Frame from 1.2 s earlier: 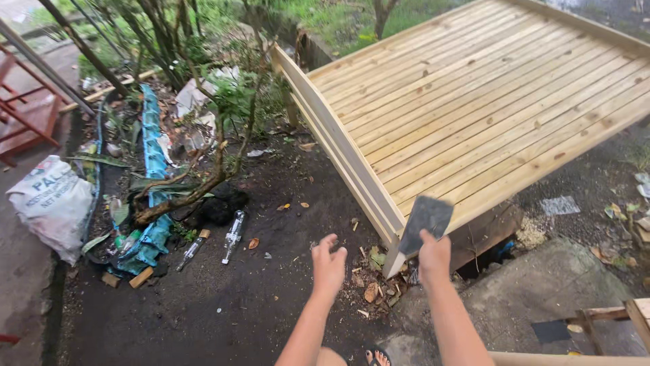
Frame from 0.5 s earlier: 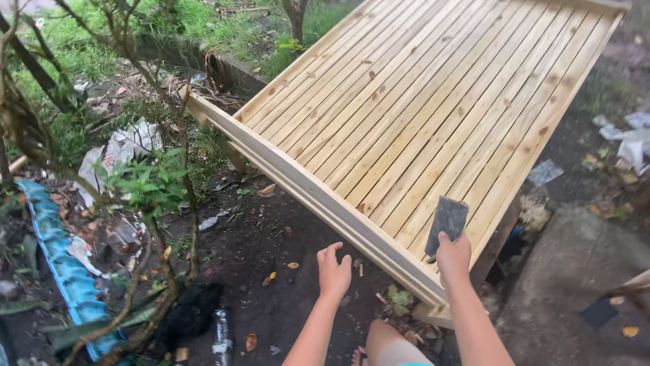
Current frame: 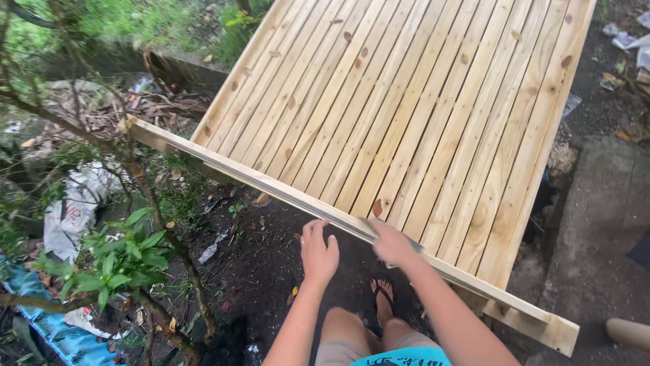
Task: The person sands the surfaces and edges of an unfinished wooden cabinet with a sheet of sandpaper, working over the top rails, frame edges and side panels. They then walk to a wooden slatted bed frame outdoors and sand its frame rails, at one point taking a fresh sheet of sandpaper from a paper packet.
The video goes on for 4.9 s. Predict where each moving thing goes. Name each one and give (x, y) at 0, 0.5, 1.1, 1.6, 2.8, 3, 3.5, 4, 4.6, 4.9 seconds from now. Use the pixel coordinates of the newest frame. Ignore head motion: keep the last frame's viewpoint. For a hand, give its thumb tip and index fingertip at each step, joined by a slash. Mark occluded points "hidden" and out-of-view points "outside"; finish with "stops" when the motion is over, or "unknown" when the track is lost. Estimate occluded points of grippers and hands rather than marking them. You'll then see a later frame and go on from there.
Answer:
sandpaper sheet, dark grey with tan backing: (396, 238) (510, 324) (496, 324) (445, 283) (287, 198) (359, 230) (303, 203) (315, 208) (332, 216) (342, 220)
left hand: (334, 238)/(327, 221) (370, 239)/(361, 235) (356, 235)/(346, 239) (307, 207)/(300, 208) (276, 181)/(275, 169) (278, 182)/(278, 173) stops
right hand: (380, 240)/(373, 218) (476, 313)/(506, 284) (469, 312)/(507, 288) (435, 287)/(427, 272) (282, 199)/(283, 204) (341, 225)/(342, 237) (294, 204)/(292, 219) (270, 189)/(267, 201) (269, 186)/(265, 198) (325, 214)/(321, 230)

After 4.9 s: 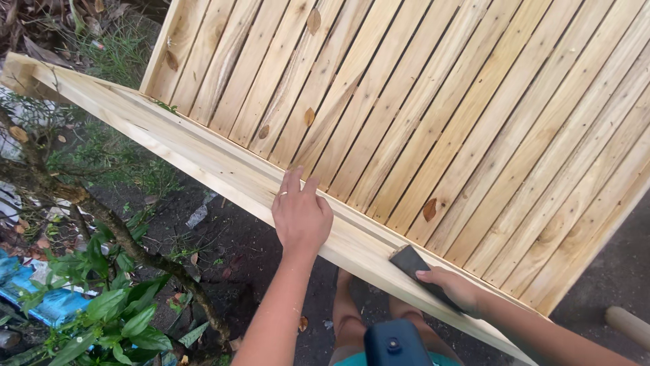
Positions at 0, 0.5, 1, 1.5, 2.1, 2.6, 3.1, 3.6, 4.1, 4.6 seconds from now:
sandpaper sheet, dark grey with tan backing: (418, 270) (413, 263) (339, 215) (332, 208) (324, 202) (355, 211) (387, 221) (372, 180) (371, 182) (317, 192)
left hand: (316, 196)/(314, 178) (313, 197)/(311, 180) (311, 198)/(311, 181) (310, 196)/(311, 180) (310, 197)/(310, 182) (315, 194)/(312, 178) (318, 191)/(316, 176) (319, 172)/(306, 151) (312, 176)/(296, 140) (310, 181)/(294, 143)
right hand: (394, 260)/(381, 274) (391, 251)/(380, 269) (330, 223)/(325, 231) (279, 212)/(269, 200) (313, 207)/(311, 215) (304, 205)/(298, 219) (392, 211)/(382, 219) (412, 159)/(382, 154) (420, 170)/(407, 163) (310, 222)/(309, 176)

